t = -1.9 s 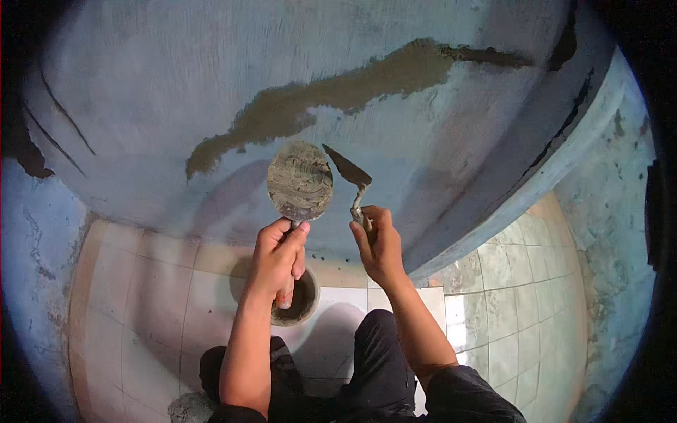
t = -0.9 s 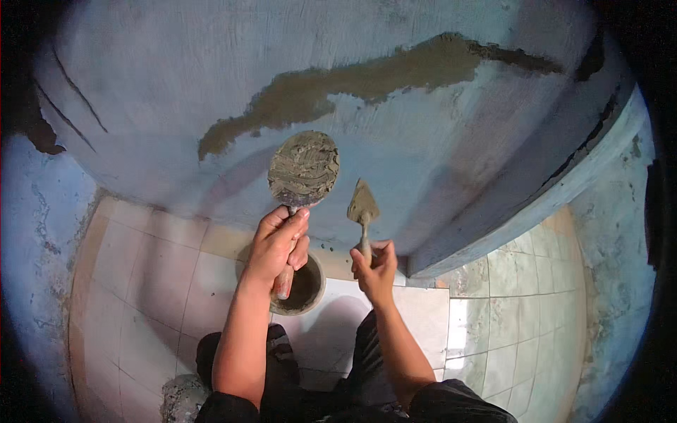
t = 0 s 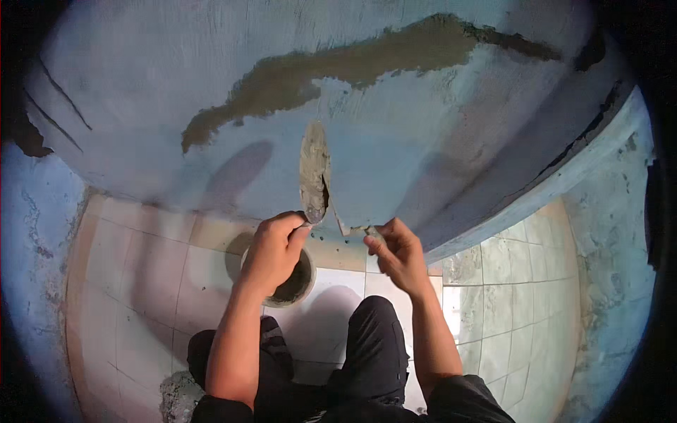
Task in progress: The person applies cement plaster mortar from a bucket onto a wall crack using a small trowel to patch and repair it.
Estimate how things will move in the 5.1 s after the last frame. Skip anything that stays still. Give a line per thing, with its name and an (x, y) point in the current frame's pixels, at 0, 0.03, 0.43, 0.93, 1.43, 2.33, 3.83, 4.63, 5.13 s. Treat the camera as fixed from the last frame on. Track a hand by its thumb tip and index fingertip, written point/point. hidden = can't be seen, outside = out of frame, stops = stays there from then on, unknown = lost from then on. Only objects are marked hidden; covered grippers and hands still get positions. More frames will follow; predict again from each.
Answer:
large round-bladed trowel with wooden handle: (314, 187) (311, 187) (308, 198) (314, 195) (309, 194) (325, 175) (331, 202) (334, 201) (320, 201)
small pointed trowel: (338, 220) (333, 220) (362, 209) (475, 81) (492, 64) (413, 167) (356, 227) (375, 201) (341, 215)
left hand: (305, 230)/(305, 231) (305, 229)/(306, 227) (296, 232)/(298, 228) (309, 228)/(304, 226) (305, 228)/(302, 225) (318, 220)/(317, 231) (313, 253)/(313, 261) (320, 236)/(315, 250) (308, 238)/(312, 233)
right hand: (369, 238)/(379, 239) (365, 241)/(374, 242) (384, 233)/(381, 240) (473, 127)/(482, 131) (507, 112)/(517, 105) (447, 193)/(446, 193) (405, 227)/(400, 207) (404, 219)/(405, 209) (369, 234)/(355, 242)

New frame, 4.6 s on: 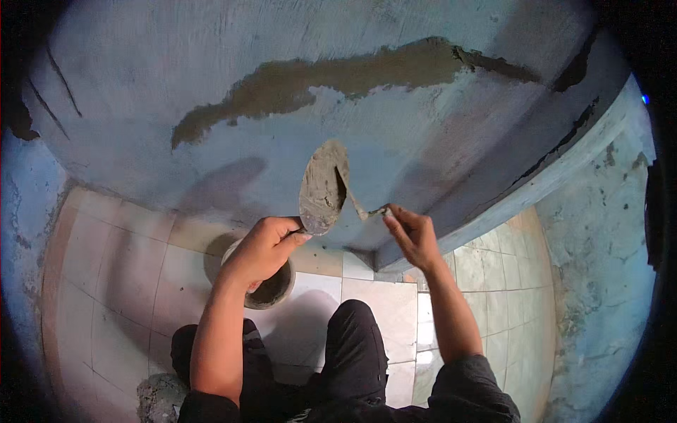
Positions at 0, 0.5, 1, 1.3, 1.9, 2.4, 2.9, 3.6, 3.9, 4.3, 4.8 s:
large round-bladed trowel with wooden handle: (320, 201) (304, 203) (278, 192) (277, 184) (278, 186) (282, 183) (279, 179) (282, 191) (237, 178) (223, 222) (223, 232)
small pointed trowel: (355, 204) (324, 216) (418, 143) (456, 77) (457, 67) (451, 85) (394, 189) (315, 205) (301, 241) (262, 279) (271, 266)
left hand: (306, 233)/(300, 247) (291, 237)/(295, 233) (271, 229)/(273, 224) (271, 217)/(268, 213) (275, 217)/(267, 219) (277, 213)/(267, 218) (273, 216)/(267, 226) (278, 226)/(276, 238) (237, 211)/(230, 228) (219, 247)/(213, 245) (218, 255)/(215, 253)
right hand: (383, 221)/(384, 213) (350, 234)/(336, 243) (424, 182)/(403, 176) (449, 119)/(453, 112) (461, 106)/(470, 100) (448, 125)/(457, 119) (411, 216)/(394, 221) (346, 237)/(337, 241) (320, 265)/(326, 262) (281, 278)/(282, 271) (279, 268)/(282, 265)

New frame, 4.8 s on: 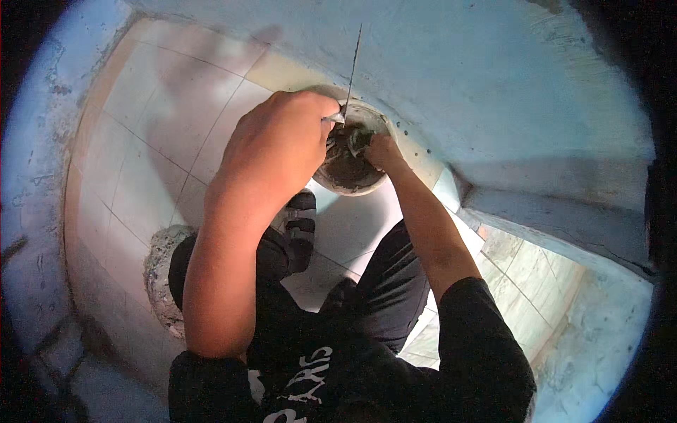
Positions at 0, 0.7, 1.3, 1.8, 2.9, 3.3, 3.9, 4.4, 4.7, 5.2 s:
large round-bladed trowel with wooden handle: (350, 87) (351, 88) (350, 84) (394, 87) (445, 74) (448, 88) (429, 86) (439, 87) (433, 87) (444, 91)
small pointed trowel: (359, 145) (340, 156) (348, 152) (429, 131) (481, 129) (462, 122) (634, 183) hidden hidden hidden
left hand: (327, 119)/(321, 114) (325, 122)/(320, 118) (326, 115)/(315, 112) (371, 121)/(363, 134) (420, 124)/(408, 127) (419, 131)/(413, 127) (400, 125)/(398, 117) (411, 124)/(399, 120) (409, 123)/(397, 119) (421, 125)/(406, 118)
right hand: (368, 152)/(372, 149) (341, 163)/(345, 168) (373, 179)/(367, 177) (441, 177)/(441, 168) (512, 194)/(514, 180) (487, 187)/(483, 186) (606, 227)/(602, 215) (645, 184)/(648, 188) unknown

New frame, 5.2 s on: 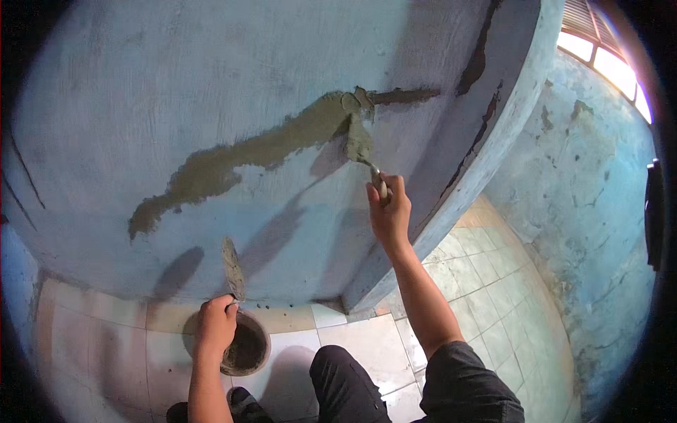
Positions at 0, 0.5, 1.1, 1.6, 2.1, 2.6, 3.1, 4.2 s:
large round-bladed trowel with wooden handle: (234, 278) (243, 261) (243, 265) (238, 281) (242, 280) (242, 279) (254, 276) (252, 277)
small pointed trowel: (361, 148) (295, 248) (261, 277) (336, 190) (384, 124) (382, 121) (377, 156) (394, 130)
left hand: (235, 305)/(228, 306) (241, 298)/(233, 308) (236, 305)/(240, 294) (233, 313)/(235, 307) (240, 310)/(237, 308) (241, 307)/(234, 309) (251, 305)/(242, 305) (249, 307)/(245, 308)
right hand: (372, 185)/(382, 179) (335, 257)/(336, 249) (294, 292)/(294, 298) (353, 229)/(333, 228) (383, 161)/(388, 159) (389, 157)/(399, 148) (382, 191)/(390, 183) (395, 161)/(398, 164)

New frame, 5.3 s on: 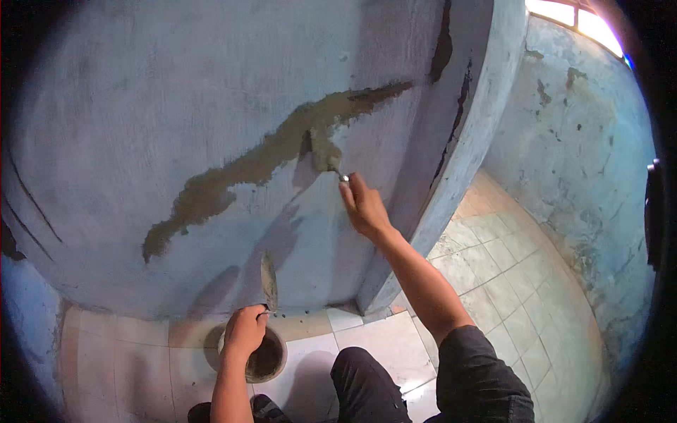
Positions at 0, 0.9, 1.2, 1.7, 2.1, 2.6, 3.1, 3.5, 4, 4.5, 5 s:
large round-bladed trowel with wooden handle: (270, 288) (266, 288) (267, 288) (267, 290) (271, 291) (267, 289) (264, 289) (266, 292) (273, 294) (259, 284) (249, 280)
small pointed trowel: (328, 158) (348, 132) (348, 132) (318, 141) (312, 143) (370, 119) (369, 113) (356, 113) (334, 121) (278, 230) (282, 271)
left hand: (267, 315)/(259, 316) (265, 316)/(258, 317) (265, 317)/(258, 316) (262, 316)/(261, 314) (265, 317)/(264, 313) (264, 316)/(258, 315) (261, 316)/(256, 314) (262, 317)/(259, 314) (267, 319)/(266, 315) (262, 309)/(256, 316) (259, 301)/(256, 316)
right hand: (344, 182)/(353, 184) (353, 170)/(360, 175) (353, 165)/(361, 169) (330, 173)/(338, 172) (326, 175)/(336, 175) (372, 154)/(379, 158) (375, 142)/(382, 144) (361, 147)/(370, 147) (343, 155)/(354, 156) (304, 253)/(308, 255) (297, 300)/(300, 288)

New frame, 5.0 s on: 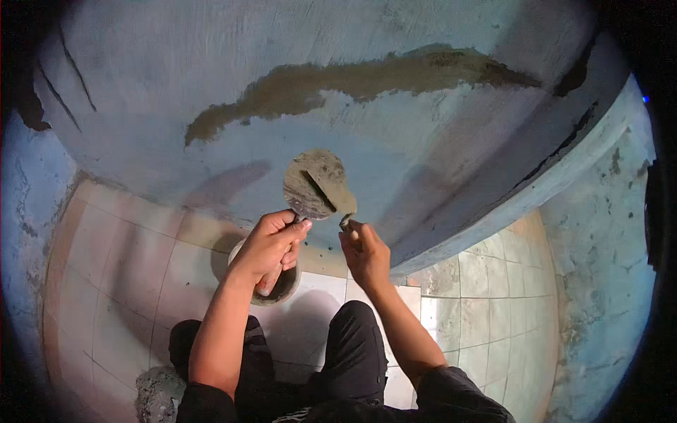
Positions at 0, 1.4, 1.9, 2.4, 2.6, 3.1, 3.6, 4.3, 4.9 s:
large round-bladed trowel with wooden handle: (305, 196) (293, 175) (293, 176) (255, 155) (244, 154) (245, 153) (253, 151) stops
small pointed trowel: (340, 199) (459, 106) (420, 101) (429, 80) (419, 76) (412, 92) (433, 92) (455, 85) (423, 94)
left hand: (306, 224)/(297, 239) (295, 205)/(286, 222) (296, 206)/(287, 221) (260, 184)/(254, 204) (248, 180)/(244, 198) (251, 179)/(246, 198) (256, 180)/(248, 202) unknown
right hand: (343, 235)/(351, 224) (452, 134)/(456, 142) (414, 128)/(413, 139) (411, 91)/(399, 101) (398, 88)/(387, 95) (389, 102)/(380, 113) (417, 117)/(413, 128) (446, 113)/(446, 127) (423, 125)/(432, 135)

